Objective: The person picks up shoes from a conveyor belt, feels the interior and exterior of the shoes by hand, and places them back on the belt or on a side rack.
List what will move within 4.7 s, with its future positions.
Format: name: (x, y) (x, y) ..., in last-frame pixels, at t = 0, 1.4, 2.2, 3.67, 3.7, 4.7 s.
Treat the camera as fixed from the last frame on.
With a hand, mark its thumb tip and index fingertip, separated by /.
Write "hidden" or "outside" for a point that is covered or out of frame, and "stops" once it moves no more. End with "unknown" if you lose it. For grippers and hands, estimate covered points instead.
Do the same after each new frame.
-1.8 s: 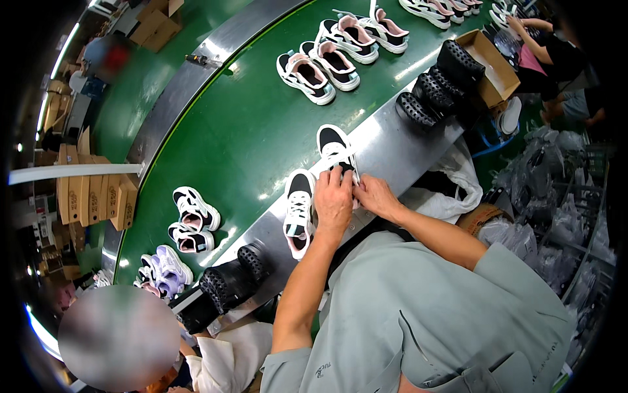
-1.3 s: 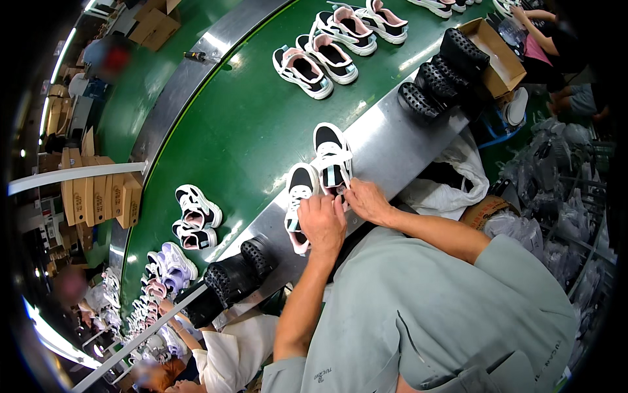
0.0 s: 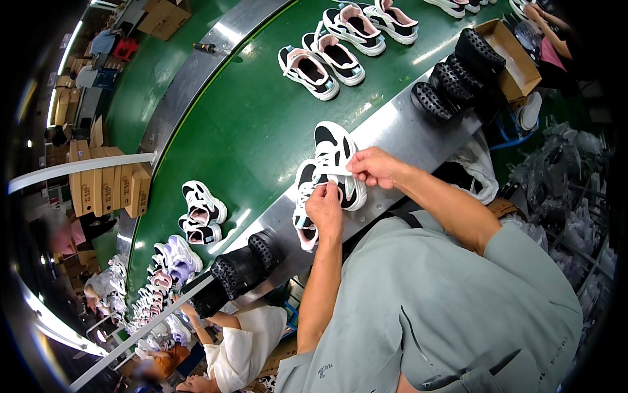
white and black sneaker: (306, 203) (296, 194) (234, 196) stops
white and black sneaker: (339, 165) (321, 176) (249, 173) stops
white and black sneaker: (308, 73) (308, 73) (299, 64) (323, 180) stops
white and black sneaker: (335, 58) (335, 58) (325, 49) (359, 156) (359, 156) (366, 144)
white and black sneaker: (354, 30) (354, 30) (346, 29) (371, 14) stops
white and black sneaker: (391, 22) (391, 22) (375, 21) (402, 27) stops
black perforated shoe insert: hidden hidden hidden (449, 82) (436, 96) hidden
left hand: (331, 183)/(336, 191) (345, 209)/(333, 205) (355, 87)/(339, 83) (345, 164)/(339, 166) (346, 162)/(342, 164) (375, 166)/(353, 157)
right hand: (347, 167)/(349, 169) (365, 105)/(359, 80) (375, 57)/(366, 41) (454, 103)/(468, 100) (447, 116)/(459, 112) (384, 148)/(387, 141)

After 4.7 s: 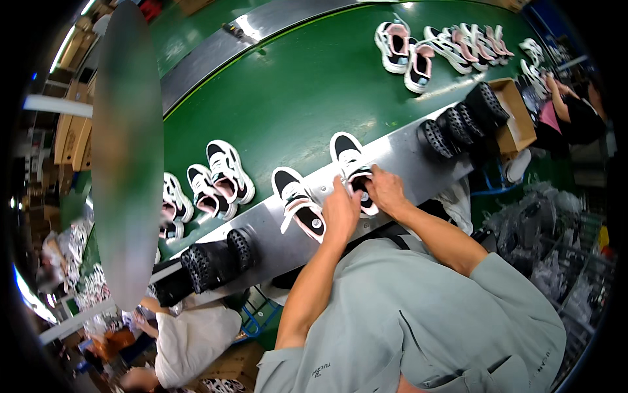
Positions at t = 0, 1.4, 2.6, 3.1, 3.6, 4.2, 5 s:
white and black sneaker: (299, 203) (299, 203) (322, 182) (322, 182) (319, 191) (315, 189) (298, 167)
white and black sneaker: (353, 172) (371, 168) (371, 168) (371, 168) (371, 168) (371, 168) (328, 158)
left hand: (356, 195)/(336, 182) (310, 211)/(295, 201) (319, 186)/(315, 187) (324, 203)/(305, 183) (311, 203)/(299, 193) (310, 204)/(311, 192) (336, 195)/(324, 187)
right hand: (369, 180)/(373, 174) (327, 237)/(325, 227) (327, 206)/(333, 196) (331, 198)/(343, 189) (335, 193)/(322, 188) (341, 184)/(339, 177) (370, 154)/(373, 133)

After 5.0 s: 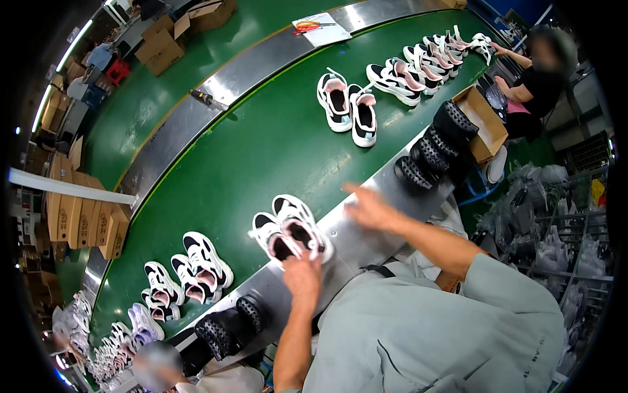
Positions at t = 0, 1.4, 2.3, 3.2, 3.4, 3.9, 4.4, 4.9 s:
white and black sneaker: (277, 242) (222, 244) stops
white and black sneaker: (303, 228) (235, 220) stops
white and black sneaker: (335, 101) (335, 101) (335, 101) (335, 101) (335, 101) (335, 101) (329, 226) (324, 228)
white and black sneaker: (362, 116) (338, 241) (355, 213) (355, 214) (363, 206) stops
black perforated shoe insert: hidden hidden (230, 330) (231, 328) (227, 328) (338, 280) (351, 237) hidden
left hand: (319, 259)/(306, 253) (338, 242)/(329, 240) (362, 230)/(337, 211) (245, 331)/(228, 341) (247, 332)/(230, 340) (329, 259)/(323, 254) (326, 227)/(321, 223) (331, 230)/(327, 234)
right hand: (343, 213)/(341, 190) (431, 167)/(446, 164) (372, 226)/(376, 214) (362, 245)/(370, 240) (320, 282)/(325, 270) (350, 284)/(353, 262) (362, 245)/(375, 236) (341, 247)/(350, 234)

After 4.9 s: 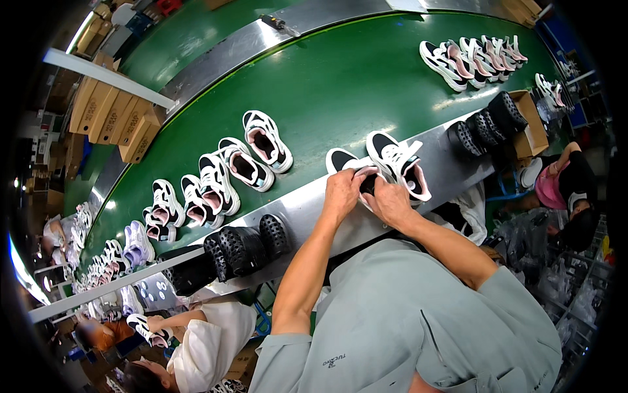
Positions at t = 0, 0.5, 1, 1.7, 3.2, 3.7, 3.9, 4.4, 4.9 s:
white and black sneaker: (353, 174) (354, 177) (356, 178) (358, 171) (356, 201) (372, 207) (376, 212) (350, 199) (350, 199)
left hand: (362, 176)/(356, 179) (357, 180)/(357, 177) (352, 195)/(337, 178) (363, 197)/(361, 185) (339, 224)/(333, 213) (331, 214)/(332, 190) (335, 217)/(339, 194) (337, 230)/(326, 230) (401, 178)/(393, 173)
right hand: (367, 196)/(379, 186) (358, 194)/(376, 180) (361, 190)/(367, 170) (358, 165)/(353, 168) (363, 183)/(367, 184) (365, 198)/(370, 194) (362, 206)/(367, 201) (437, 166)/(440, 150) (414, 178)/(417, 165)

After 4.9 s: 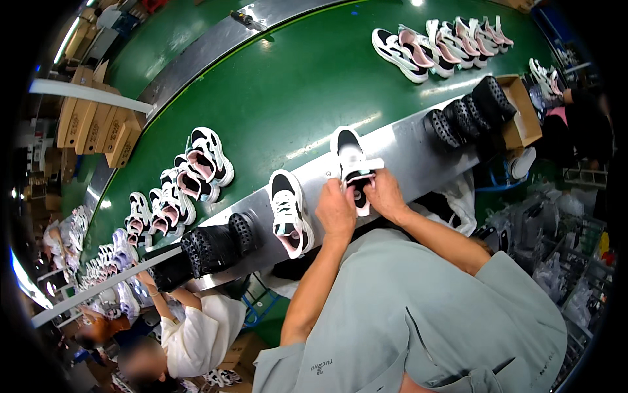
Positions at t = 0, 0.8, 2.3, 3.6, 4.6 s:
white and black sneaker: (290, 213) (290, 213) (290, 213) (232, 145) (230, 154)
white and black sneaker: (352, 169) (330, 182) (335, 185) (260, 137) (257, 139)
left hand: (348, 185)/(338, 180) (328, 204)/(324, 214) (330, 212)/(325, 211) (261, 170)/(253, 160) (389, 199)/(387, 185)
right hand: (368, 183)/(372, 167) (335, 207)/(344, 202) (349, 203)/(353, 199) outside (450, 151)/(441, 143)

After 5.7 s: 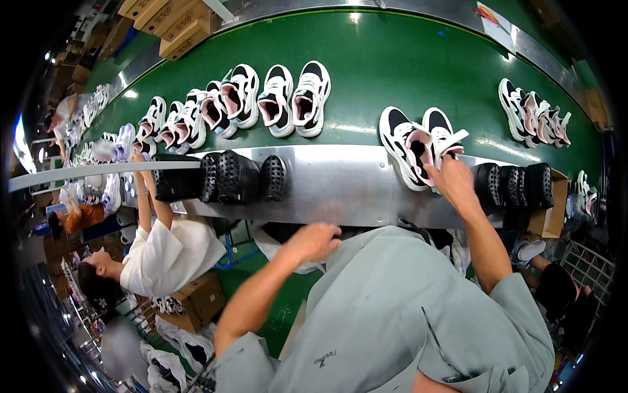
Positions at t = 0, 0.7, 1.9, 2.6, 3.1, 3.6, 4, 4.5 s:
white and black sneaker: (405, 148) (408, 149) (408, 149) (408, 149) (385, 140) (370, 166) (377, 175) (377, 175)
white and black sneaker: (443, 142) (444, 137) (444, 137) (447, 134) (417, 143) (411, 166) (409, 171) (423, 174)
left hand: (339, 242)/(337, 233) (303, 257)/(304, 254) (292, 265)/(292, 264) (459, 390)/outside (393, 186)/(402, 168) (382, 208)/(391, 192) (405, 162)/(399, 153) (417, 166)/(415, 166)
right hand: (434, 166)/(443, 163) outside (406, 317)/(405, 323) (447, 163)/(458, 152) (398, 164)/(408, 160) (403, 197)/(410, 187) (506, 199)/(519, 206) (504, 200)/(509, 207)

